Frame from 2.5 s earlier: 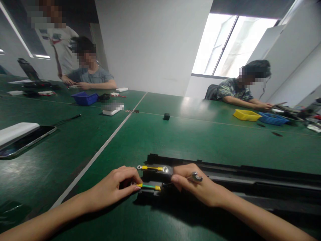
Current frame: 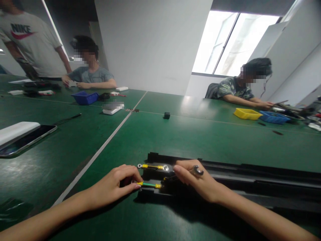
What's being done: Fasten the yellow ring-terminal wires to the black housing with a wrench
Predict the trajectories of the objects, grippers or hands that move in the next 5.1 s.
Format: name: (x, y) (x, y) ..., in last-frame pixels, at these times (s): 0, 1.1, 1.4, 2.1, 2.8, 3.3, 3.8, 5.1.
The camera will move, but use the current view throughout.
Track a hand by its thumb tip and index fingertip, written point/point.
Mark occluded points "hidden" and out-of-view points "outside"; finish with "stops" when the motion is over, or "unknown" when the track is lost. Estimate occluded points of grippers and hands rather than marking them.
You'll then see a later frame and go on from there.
right hand: (173, 165)/(184, 182) (171, 170)/(184, 185) (170, 169)/(184, 185) (170, 169)/(184, 186) (171, 170)/(184, 186) stops

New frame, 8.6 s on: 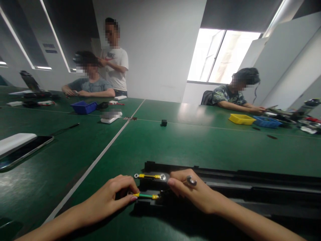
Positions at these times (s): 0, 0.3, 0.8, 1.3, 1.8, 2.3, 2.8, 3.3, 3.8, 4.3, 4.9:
right hand: (166, 179)/(179, 195) (166, 179)/(178, 195) (166, 182)/(178, 199) (168, 175)/(178, 194) (164, 181)/(178, 196) (162, 189)/(173, 202) (164, 178)/(177, 197) (163, 186)/(174, 196) (168, 175)/(177, 194) (173, 168)/(178, 191) (169, 172)/(176, 193)

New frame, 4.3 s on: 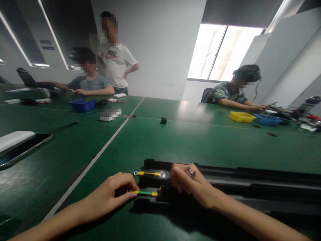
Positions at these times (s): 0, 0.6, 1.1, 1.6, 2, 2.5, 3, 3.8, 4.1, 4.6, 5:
right hand: (173, 166)/(177, 189) (168, 170)/(176, 191) (166, 174)/(176, 191) (166, 177)/(175, 193) (172, 166)/(177, 192) (167, 171)/(174, 194) (166, 173)/(174, 195) (166, 174)/(174, 193) (166, 174)/(175, 194) (168, 171)/(177, 194) (168, 171)/(178, 193)

